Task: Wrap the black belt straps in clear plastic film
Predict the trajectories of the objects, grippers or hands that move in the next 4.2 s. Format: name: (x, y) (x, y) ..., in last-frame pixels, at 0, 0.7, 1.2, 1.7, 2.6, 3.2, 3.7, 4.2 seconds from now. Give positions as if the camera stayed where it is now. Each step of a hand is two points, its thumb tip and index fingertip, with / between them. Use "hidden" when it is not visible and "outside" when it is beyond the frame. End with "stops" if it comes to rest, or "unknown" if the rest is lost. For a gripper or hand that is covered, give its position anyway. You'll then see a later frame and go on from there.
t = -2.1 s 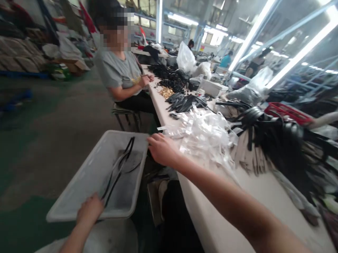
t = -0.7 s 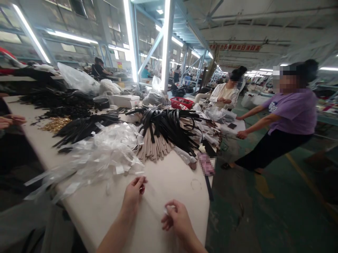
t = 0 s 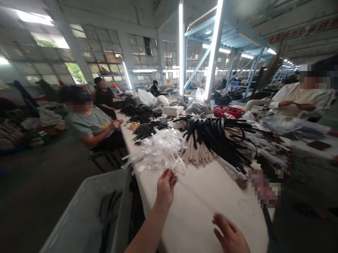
clear plastic film sleeve: (194, 195) (195, 213) (190, 199) (188, 195) (177, 182) (189, 200) (182, 182) (167, 177)
left hand: (171, 171)/(169, 170) (165, 167)/(167, 167) (151, 163)/(154, 168) (150, 163)/(153, 166) (162, 146)/(159, 143) (196, 202)/(195, 205) (198, 190)/(197, 193) (190, 178)/(191, 182)
right hand: (221, 220)/(217, 216) (231, 225)/(230, 224) (242, 235)/(240, 233) (237, 234)/(232, 223) (214, 235)/(201, 222) (204, 216)/(198, 212) (199, 193)/(200, 198) (198, 153)/(197, 154)

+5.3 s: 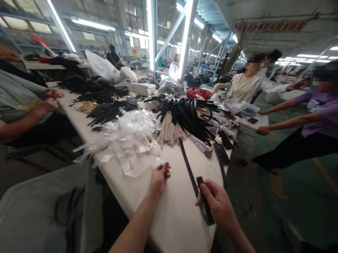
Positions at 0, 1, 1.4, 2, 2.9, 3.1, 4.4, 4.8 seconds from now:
clear plastic film sleeve: (138, 172) (141, 183) (141, 183) (139, 183) (134, 182) (143, 172) (144, 176) (139, 175)
black belt strap: (200, 199) (207, 216) (206, 216) (206, 217) (206, 201) (209, 201) (206, 207) (191, 196)
left hand: (169, 164)/(168, 168) (178, 177)/(177, 182) (177, 178)/(177, 183) (176, 178)/(176, 182) (167, 176)/(165, 179) (176, 183)/(174, 190) (183, 188)/(183, 194) (179, 187)/(178, 192)
right hand: (201, 186)/(198, 192) (182, 189)/(180, 197) (184, 189)/(180, 195) (182, 190)/(179, 199) (182, 198)/(180, 206) (182, 191)/(182, 202) (198, 204)/(196, 211) (200, 201)/(198, 210)

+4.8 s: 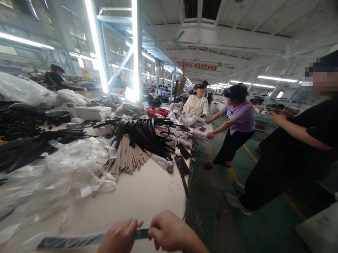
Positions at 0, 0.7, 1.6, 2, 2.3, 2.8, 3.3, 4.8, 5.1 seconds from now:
clear plastic film sleeve: (69, 241) hidden (87, 248) (95, 241) (111, 243) (124, 234) (133, 230) (122, 218) (120, 219)
black belt strap: (148, 233) (133, 239) (87, 248) (95, 241) (111, 243) (119, 235) (132, 231) (122, 218) (120, 219)
right hand: (154, 236)/(153, 250) (160, 239)/(157, 246) (155, 236)/(157, 245) (158, 232)/(160, 241) (164, 230)/(166, 238) (156, 215)/(154, 210) outside (159, 165)/(161, 164) (157, 156)/(161, 153)

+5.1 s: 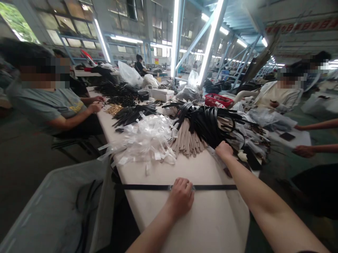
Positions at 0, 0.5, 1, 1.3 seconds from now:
clear plastic film sleeve: hidden (156, 152) (170, 176) (176, 197)
black belt strap: (218, 144) (230, 153) (246, 234) outside
left hand: (193, 192)/(194, 190) (161, 169)/(165, 161) (176, 204)/(180, 202) (191, 245)/(197, 240)
right hand: (218, 147)/(223, 145) (231, 147)/(228, 144) (227, 240)/(221, 244) (194, 224)/(193, 230)

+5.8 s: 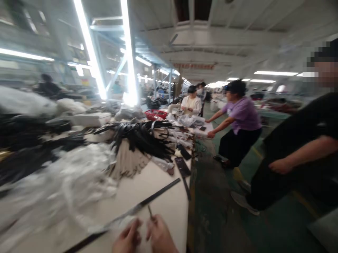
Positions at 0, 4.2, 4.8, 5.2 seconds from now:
clear plastic film sleeve: (103, 226) outside (134, 240) (132, 235)
black belt strap: (172, 249) (137, 245) (127, 243) (135, 233)
left hand: (147, 210)/(145, 216) (135, 250)/(145, 232) outside outside
right hand: (153, 214)/(151, 215) (157, 247)/outside (174, 225)/(177, 231) (158, 222)/(151, 214)

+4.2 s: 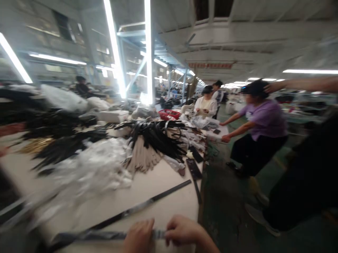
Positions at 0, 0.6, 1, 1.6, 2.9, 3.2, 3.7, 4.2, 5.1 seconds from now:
clear plastic film sleeve: (111, 236) (146, 230) (143, 225) (136, 227) (149, 197) stops
black belt strap: (148, 235) (141, 230) (148, 223) (131, 229) (140, 202) (146, 200) stops
clear plastic film sleeve: hidden hidden hidden hidden hidden (98, 187) (116, 216) (113, 213) (113, 217)
black belt strap: hidden hidden hidden hidden (160, 147) (163, 168) (171, 210) (175, 231) (189, 244)
left hand: (147, 239)/(156, 225) (65, 252)/(67, 246) (73, 252)/(71, 249) outside (123, 210)/(124, 198) (111, 196)/(113, 186) (131, 236)/(134, 231) (127, 236)/(124, 233) (130, 223)/(132, 226)
right hand: (167, 241)/(167, 247) (184, 224)/(186, 230) (169, 217)/(162, 209) (115, 235)/(116, 236) (158, 149)/(161, 147) (160, 155)/(159, 156) (154, 228)/(153, 232) (146, 245)/outside outside

